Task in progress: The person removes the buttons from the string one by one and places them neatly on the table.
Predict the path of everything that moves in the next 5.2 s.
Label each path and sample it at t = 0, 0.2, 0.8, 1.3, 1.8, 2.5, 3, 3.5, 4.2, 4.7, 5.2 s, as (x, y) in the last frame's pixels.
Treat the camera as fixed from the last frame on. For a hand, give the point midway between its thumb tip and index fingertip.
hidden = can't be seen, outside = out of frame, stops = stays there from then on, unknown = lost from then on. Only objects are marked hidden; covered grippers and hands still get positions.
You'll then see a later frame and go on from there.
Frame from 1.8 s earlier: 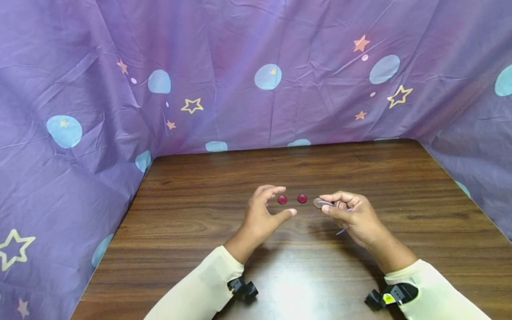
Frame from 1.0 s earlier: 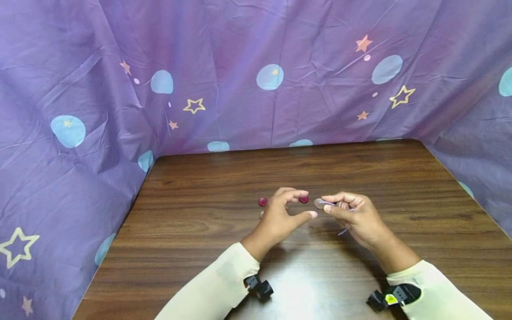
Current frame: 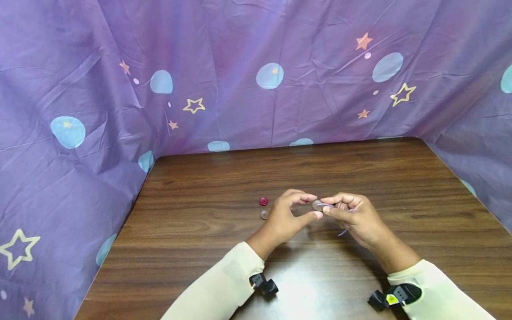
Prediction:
gray-brown button: (318, 204) (317, 205) (316, 205) (316, 204) (316, 205) (310, 203) (307, 201) (307, 202) (305, 204) (301, 205) (297, 204)
purple string with buttons: (336, 205) (336, 205) (336, 206) (337, 204) (337, 205) (340, 203) (343, 201) (350, 199) (358, 199) (362, 198) (366, 195)
left hand: (324, 205) (324, 206) (324, 206) (324, 206) (323, 205) (318, 203) (316, 201) (315, 201) (313, 203) (308, 204) (305, 204)
right hand: (328, 205) (328, 205) (328, 205) (330, 204) (330, 205) (333, 203) (335, 200) (341, 198) (351, 198) (354, 195) (356, 189)

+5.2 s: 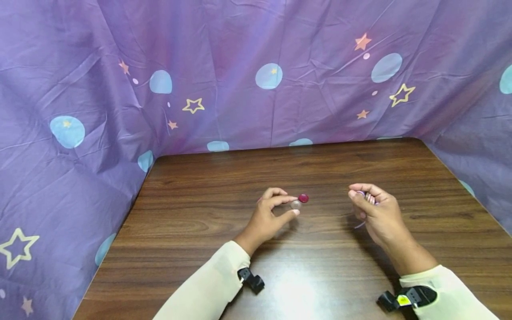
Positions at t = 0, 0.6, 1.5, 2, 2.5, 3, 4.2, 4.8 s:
gray-brown button: (296, 204) (291, 205) (286, 208) (286, 208) (284, 209) (285, 209) (286, 211) (286, 214)
purple string with buttons: (364, 196) (363, 193) (355, 194) stops
left hand: (303, 205) (299, 205) (295, 207) (294, 208) stops

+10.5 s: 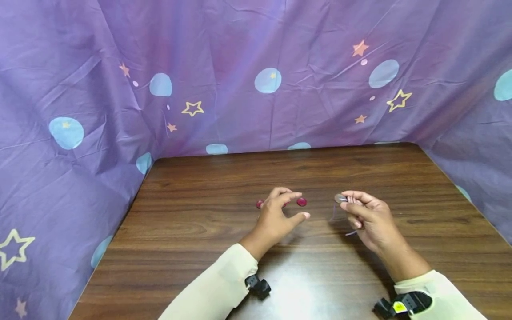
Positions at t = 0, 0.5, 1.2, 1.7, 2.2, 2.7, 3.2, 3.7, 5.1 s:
gray-brown button: (339, 198) (337, 197) (334, 200) (332, 203) (331, 204) (330, 205) (327, 203) (325, 203) (318, 204)
left hand: (311, 203) (321, 201) (330, 198) (334, 201) (336, 202) (335, 204) (332, 201) (331, 203) (325, 204)
right hand: (347, 199) (345, 198) (341, 201) (340, 205) (339, 206) (340, 206) stops

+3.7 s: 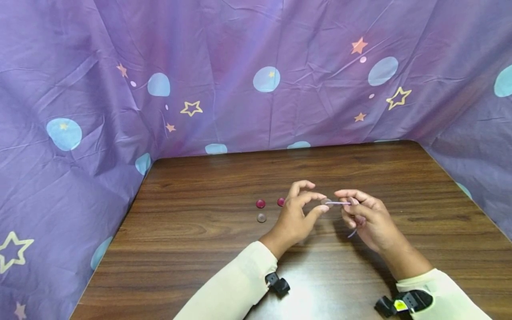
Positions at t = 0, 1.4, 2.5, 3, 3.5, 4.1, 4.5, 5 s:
gray-brown button: (326, 202) (318, 203) (307, 204) (303, 206) (304, 213) stops
left hand: (331, 201) (325, 203) (314, 204) (311, 205) (310, 213) stops

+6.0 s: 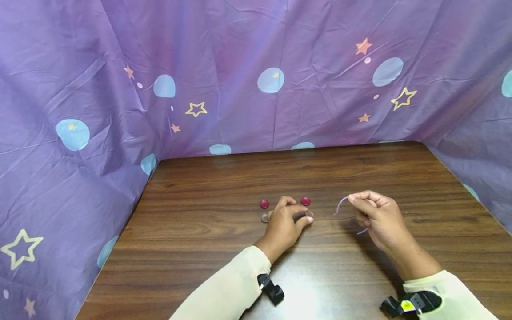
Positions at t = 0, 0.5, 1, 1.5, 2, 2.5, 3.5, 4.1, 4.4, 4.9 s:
right hand: (355, 197) (356, 198) (355, 197) (355, 197) (365, 190) (367, 187) (360, 189) (358, 192) stops

